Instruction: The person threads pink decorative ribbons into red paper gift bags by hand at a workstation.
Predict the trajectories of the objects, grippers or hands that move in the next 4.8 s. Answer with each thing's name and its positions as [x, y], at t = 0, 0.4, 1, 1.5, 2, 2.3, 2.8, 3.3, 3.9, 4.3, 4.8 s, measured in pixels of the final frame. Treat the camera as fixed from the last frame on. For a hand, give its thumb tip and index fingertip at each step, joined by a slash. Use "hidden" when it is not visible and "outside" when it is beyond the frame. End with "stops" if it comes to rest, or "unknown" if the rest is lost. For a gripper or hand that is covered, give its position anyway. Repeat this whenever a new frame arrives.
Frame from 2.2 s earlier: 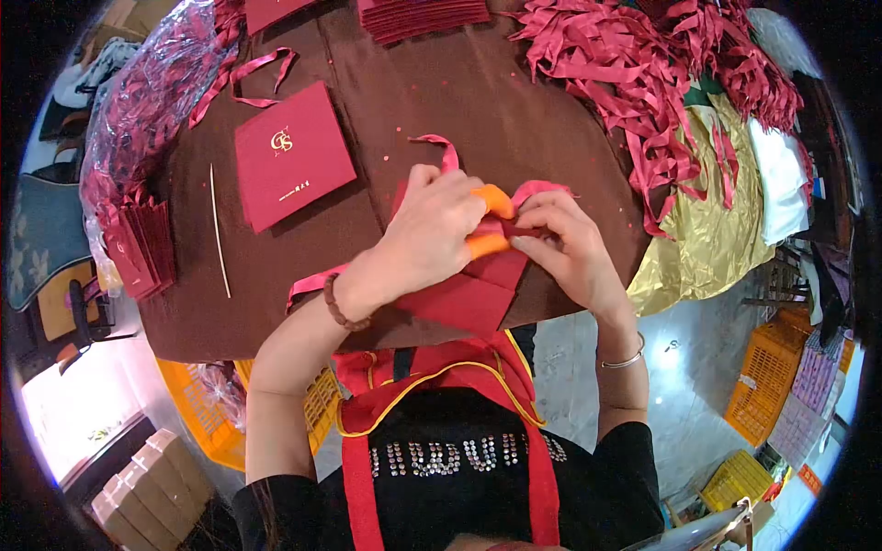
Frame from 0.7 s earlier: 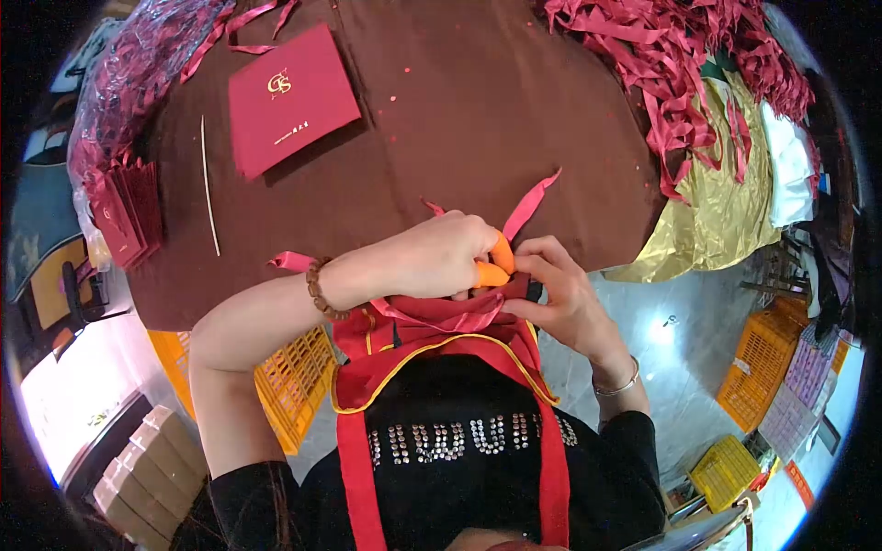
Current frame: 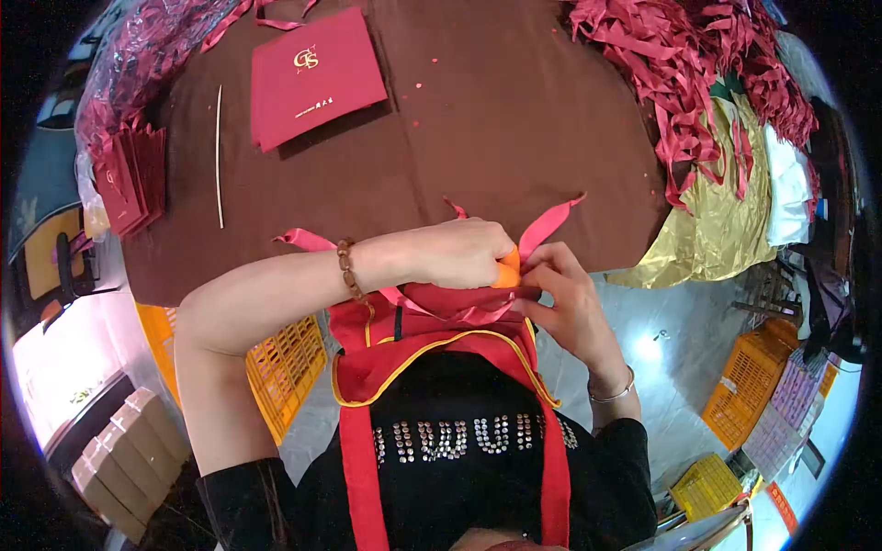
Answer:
red paper gift bag with ribbon handles: [462, 295] [462, 295] [456, 299] [458, 303] [467, 300] [464, 297] [465, 287] [454, 292] [431, 295] [428, 288] [427, 287]
pink satin ribbon: [448, 314] [451, 309] [450, 320] [452, 319] [453, 315] [448, 312] [482, 295] [437, 291] [400, 251] [372, 244] [386, 278]
left hand: [503, 279]/[500, 280] [500, 266]/[498, 270] [504, 272]/[501, 273] [504, 276]/[497, 275] [504, 271]/[499, 264] [487, 193]/[494, 180] [419, 318]/[426, 279] [388, 308]/[391, 286] [370, 251]/[375, 213] [345, 259]/[345, 241] [378, 238]/[363, 211]
right hand: [516, 304]/[527, 285] [517, 304]/[522, 286] [508, 295]/[519, 283] [511, 297]/[516, 285] [511, 318]/[518, 307] [524, 305]/[528, 289] [521, 290]/[527, 275] [506, 293]/[516, 271] [489, 255]/[480, 235] [450, 263]/[442, 240] [454, 253]/[448, 237]

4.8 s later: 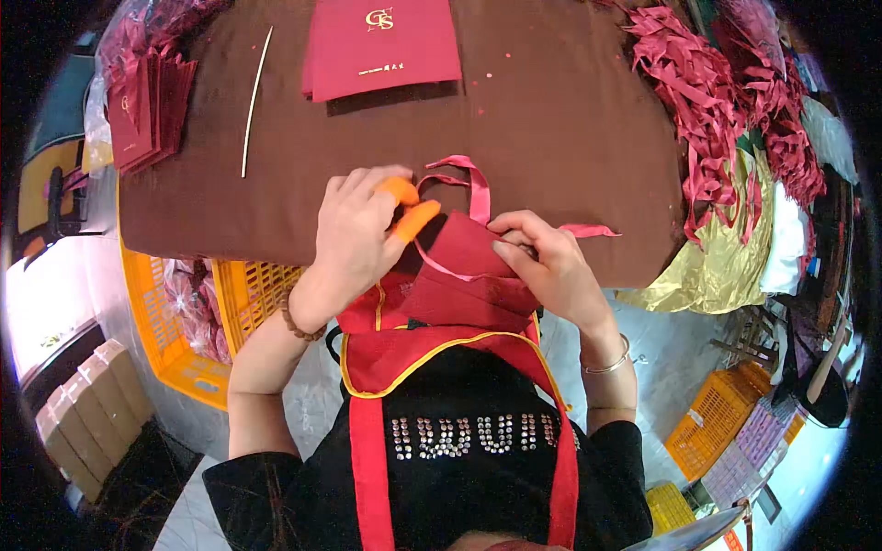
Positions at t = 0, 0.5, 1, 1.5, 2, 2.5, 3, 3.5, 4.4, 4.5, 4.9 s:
red paper gift bag with ribbon handles: [469, 275] [473, 276] [478, 280] [479, 288] [481, 289] [483, 291] [482, 294] [471, 301] [464, 300] [461, 299] [472, 293]
pink satin ribbon: [430, 259] [449, 265] [458, 288] [467, 288] [473, 289] [475, 293] [480, 294] [471, 305] [446, 321] [438, 320] [442, 331]
left hand: [428, 216]/[418, 186] [436, 186]/[439, 172] [446, 259]/[451, 244] [452, 264]/[448, 251] [461, 255]/[462, 247] [463, 258]/[466, 250] [461, 269]/[465, 255] [463, 272]/[474, 249] [451, 280]/[483, 247] [448, 287]/[483, 248] [442, 287]/[475, 257]
right hand: [501, 246]/[498, 229] [505, 247]/[502, 230] [510, 250]/[500, 229] [503, 261]/[498, 235] [502, 270]/[495, 240] [504, 271]/[492, 245] [502, 273]/[490, 247] [495, 281]/[492, 260] [483, 314]/[476, 298] [479, 325]/[467, 309] [474, 334]/[460, 315]

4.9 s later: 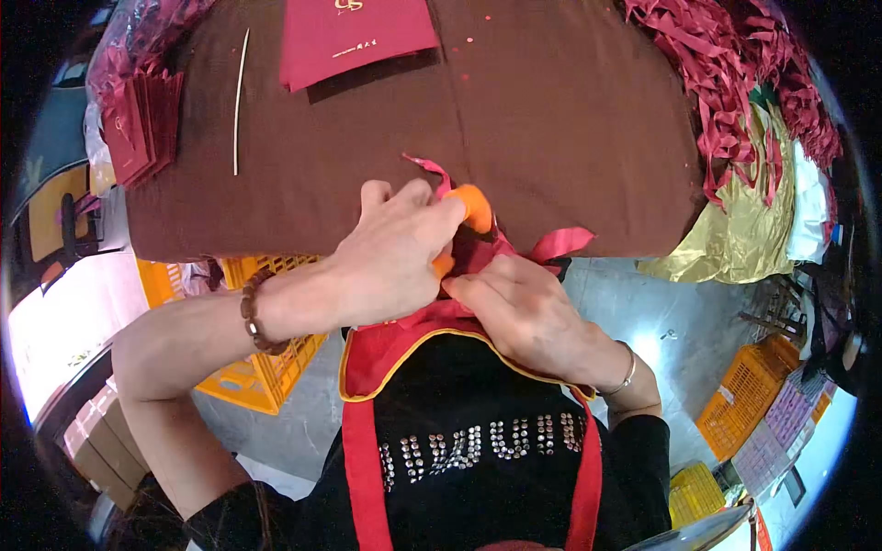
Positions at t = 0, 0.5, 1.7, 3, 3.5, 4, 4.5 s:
red paper gift bag with ribbon handles: [469, 269] [454, 277] [448, 278] [504, 172] [103, 138] [132, 117] [132, 117]
pink satin ribbon: [438, 311] [438, 279] [439, 274] [557, 121] [90, 66] [102, 79] hidden
flat red paper gift bag with gold logo: [356, 30] [356, 30] [356, 30] [356, 30] [356, 30] [356, 30] [350, 9]
left hand: [436, 264]/[470, 229] [477, 172]/[487, 147] [506, 171]/[508, 160] [414, 139]/[403, 66] [91, 176]/[80, 151] [202, 38]/[185, 25] [417, 4]/outside
right hand: [474, 314]/[454, 292] [495, 280]/[490, 265] [483, 310]/[479, 283] [545, 237]/[535, 193] [510, 190]/[504, 173] [507, 188]/[504, 170] [503, 115]/[518, 53]

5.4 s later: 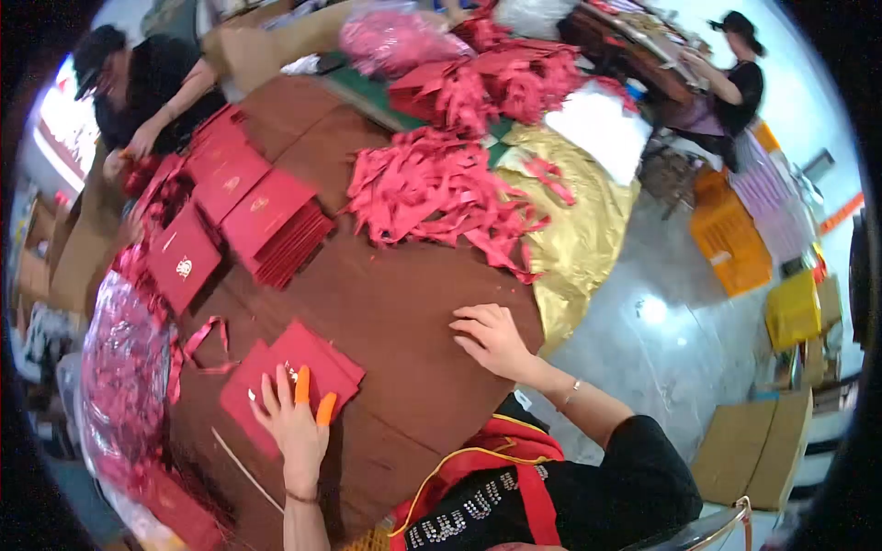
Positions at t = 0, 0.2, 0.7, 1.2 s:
flat red paper gift bag with gold logo: [273, 393] [308, 384] stops
left hand: [328, 399]/[300, 372] [364, 423]/[350, 401] [425, 464]/[434, 442] [417, 448]/[428, 428]

